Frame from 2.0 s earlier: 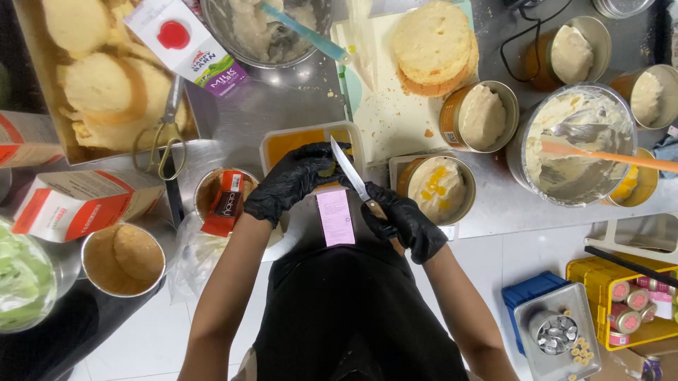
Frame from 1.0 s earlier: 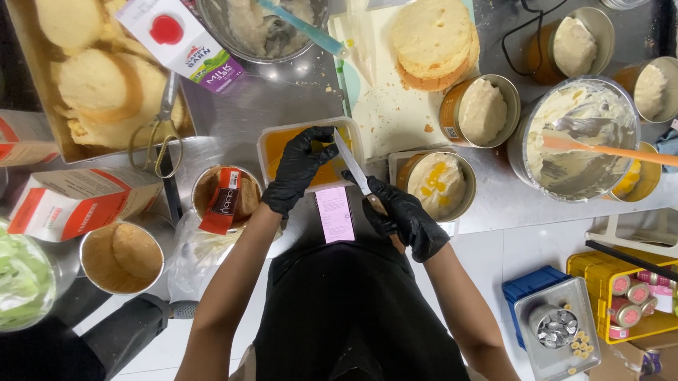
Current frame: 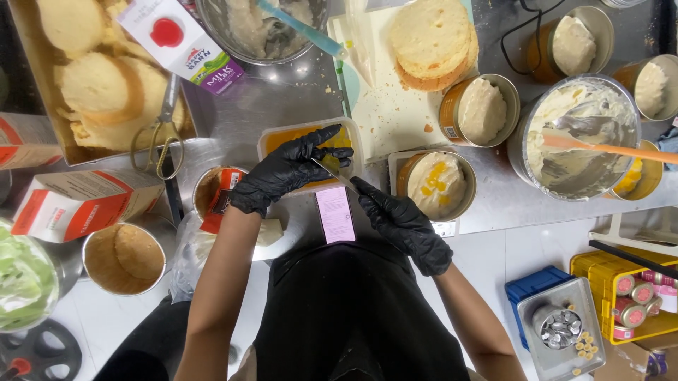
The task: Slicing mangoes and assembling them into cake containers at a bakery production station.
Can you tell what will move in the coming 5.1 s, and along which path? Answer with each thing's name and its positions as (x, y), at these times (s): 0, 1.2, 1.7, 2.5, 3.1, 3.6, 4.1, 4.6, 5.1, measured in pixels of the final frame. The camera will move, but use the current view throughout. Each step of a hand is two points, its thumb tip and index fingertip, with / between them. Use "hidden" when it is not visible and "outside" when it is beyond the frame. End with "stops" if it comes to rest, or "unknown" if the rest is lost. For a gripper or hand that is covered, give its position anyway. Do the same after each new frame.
small kitchen knife with wooden handle: (355, 188) (364, 184) (359, 185) (364, 182) (356, 185) (357, 183) (364, 178) (369, 171) (362, 177)
small mango piece: (331, 162) (334, 163) (335, 162) (330, 153) (326, 147) (336, 147) hidden hidden hidden
left hand: (329, 174)/(341, 129) (331, 155)/(340, 145) (332, 155)/(334, 142) (329, 149)/(330, 130) (324, 153)/(323, 122) (339, 154)/(335, 119) (337, 148)/(335, 121) (300, 145)/(294, 126) (316, 163)/(313, 135)
right hand: (363, 208)/(355, 182) (371, 193)/(365, 189) (361, 194)/(353, 177) (369, 199)/(359, 185) (368, 206)/(361, 193) (367, 208)/(360, 193) (370, 198)/(361, 176) (372, 182)/(362, 171) (370, 194)/(358, 176)

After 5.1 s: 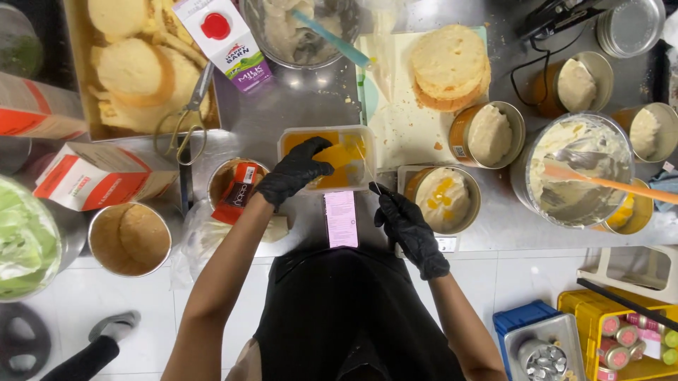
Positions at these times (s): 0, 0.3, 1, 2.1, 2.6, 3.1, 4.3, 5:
mango slice: (321, 156) (328, 154) (331, 156) (333, 171) (353, 165) (356, 169) hidden hidden
left hand: (332, 171)/(331, 144) (335, 170)/(341, 139) (342, 176)/(343, 137) (332, 185)/(336, 151) (355, 169)/(360, 155) (351, 173)/(360, 160) (357, 168)/(362, 162) (349, 162)/(355, 155)
right hand: (384, 205)/(373, 187) (378, 210)/(369, 190) (375, 210)/(367, 188) (386, 193)/(371, 171) (381, 195)/(383, 163) (376, 203)/(378, 168) (378, 200)/(383, 164) (373, 191)/(372, 162)

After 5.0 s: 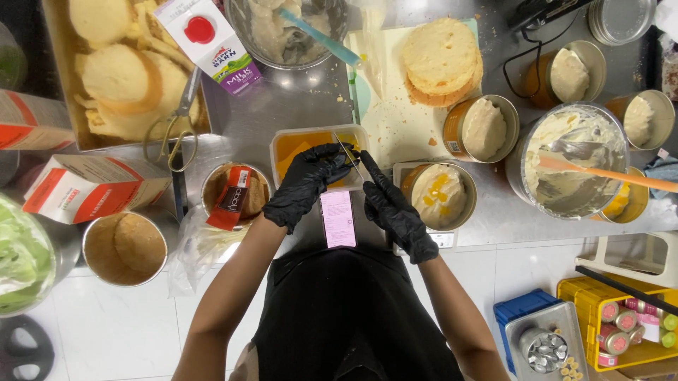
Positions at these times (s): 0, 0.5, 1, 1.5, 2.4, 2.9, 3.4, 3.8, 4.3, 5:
small kitchen knife with wooden handle: (366, 180) (366, 181) (370, 181) (370, 182) (370, 197) (372, 181) (368, 179) stops
mango slice: hidden hidden (336, 159) (339, 163) (334, 186) (341, 177) (343, 181) (346, 159) (330, 162) (346, 152)
left hand: (340, 158)/(346, 150) (342, 163)/(349, 155) (341, 161)/(345, 141) (337, 162)/(348, 136) (343, 176)/(358, 164) (346, 166)/(355, 153) (349, 163)/(356, 154) (342, 169)/(347, 148) (329, 147)/(334, 131) (347, 164)/(347, 124)
right hand: (364, 187)/(364, 157) (362, 185)/(362, 156) (372, 180)/(368, 157) (372, 191)/(367, 165) (377, 203)/(366, 187) (376, 191)/(373, 161) (367, 193)/(370, 164) (369, 182)/(366, 157) (370, 175)/(364, 152) (367, 186)/(363, 158)

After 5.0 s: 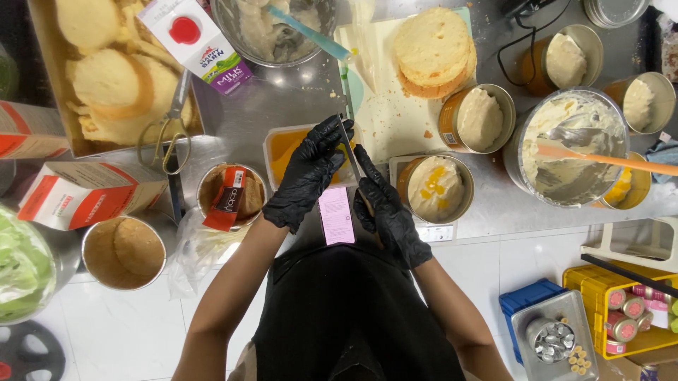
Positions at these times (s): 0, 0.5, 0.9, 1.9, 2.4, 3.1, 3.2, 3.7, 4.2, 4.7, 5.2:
small kitchen knife with wooden handle: (358, 175) (355, 174) (365, 179) (370, 181) (366, 179) (372, 172) (373, 170) (379, 173) (359, 181) stops
mango slice: (340, 148) (349, 152) (345, 151) (339, 165) hidden hidden hidden hidden hidden hidden hidden
mango slice: hidden hidden hidden hidden hidden hidden hidden (281, 142) (320, 155) (329, 161) (322, 171)
left hand: (341, 160)/(340, 120) (347, 155)/(342, 125) (345, 159)/(341, 130) (351, 170)/(358, 159) (346, 166)/(351, 157) (329, 156)/(345, 120) (336, 150)/(344, 116) (303, 170)/(290, 138) (326, 168)/(324, 140) (335, 184)/(340, 146) (325, 189)/(333, 157)
right hand: (362, 181)/(357, 153) (352, 182)/(360, 151) (367, 185)/(361, 156) (373, 195)/(376, 160) (365, 190)/(364, 159) (374, 171)/(365, 150) (380, 166)/(369, 151) (386, 168)/(373, 159) (360, 187)/(358, 158) (354, 195)/(358, 155) (357, 189)/(352, 160)

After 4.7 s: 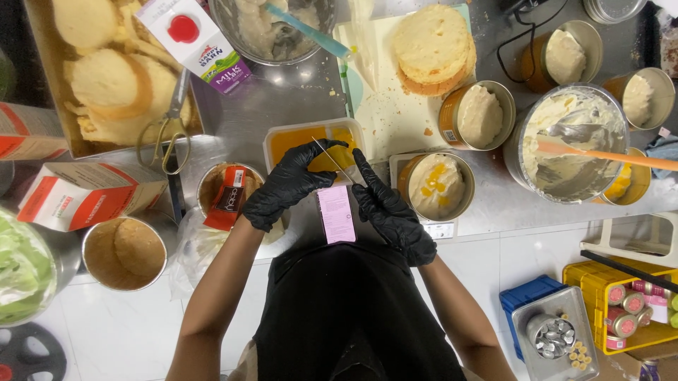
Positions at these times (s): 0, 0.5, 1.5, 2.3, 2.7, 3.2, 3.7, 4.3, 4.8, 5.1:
small kitchen knife with wooden handle: (353, 183) (353, 180) (363, 176) (373, 185) (365, 175) (367, 172) (369, 172) (363, 172) (357, 172) (354, 171)
mango slice: (328, 160) (322, 170) (349, 157) (331, 187) (333, 181) (341, 160) (322, 154) (322, 140) (347, 148) (346, 149)
left hand: (335, 182)/(339, 144) (325, 187)/(333, 156) (343, 157)/(350, 146) (345, 174)/(356, 170) (341, 161)/(351, 158) (343, 166)/(349, 149) (324, 141)/(328, 130) (325, 149)/(326, 133) (338, 148)/(344, 136) (336, 155)/(337, 139)
right hand: (354, 194)/(357, 153) (357, 187)/(352, 159) (367, 191)/(368, 158) (382, 194)/(364, 162) (365, 185)/(365, 154) (371, 178)/(365, 153) (371, 171)/(369, 143) (368, 166)/(360, 146) (358, 179)/(358, 147) (355, 180)/(356, 147)

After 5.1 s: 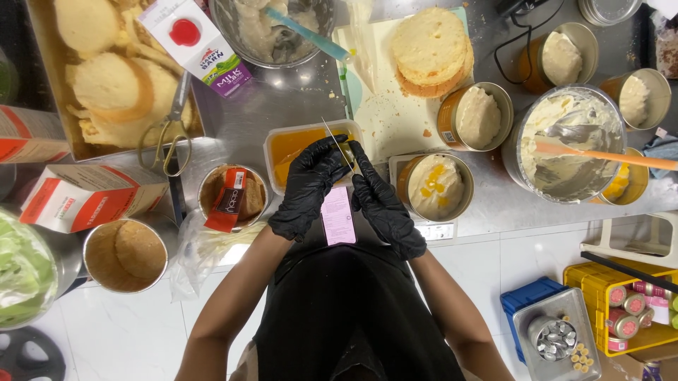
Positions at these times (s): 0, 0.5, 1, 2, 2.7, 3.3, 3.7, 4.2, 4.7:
small kitchen knife with wooden handle: (354, 173) (366, 189) (362, 176) (367, 176) (360, 181) (368, 172) (365, 172) (368, 168) (379, 170)
mango slice: (345, 151) (332, 178) (336, 172) (337, 148) (347, 160) (345, 153) hidden hidden hidden
left hand: (336, 157)/(336, 141) (333, 159)/(345, 163) (332, 156)/(341, 148) (340, 158)/(342, 138) (346, 173)/(344, 130) (341, 163)/(336, 124) (336, 155)/(335, 106) (323, 143)/(325, 130) (340, 146)/(344, 136)
right hand: (355, 182)/(356, 149) (381, 193)/(363, 172) (366, 187)/(365, 154) (372, 181)/(363, 153) (366, 195)/(360, 155) (373, 180)/(367, 151) (372, 173)/(363, 151) (377, 167)/(364, 150) (385, 173)/(376, 159)

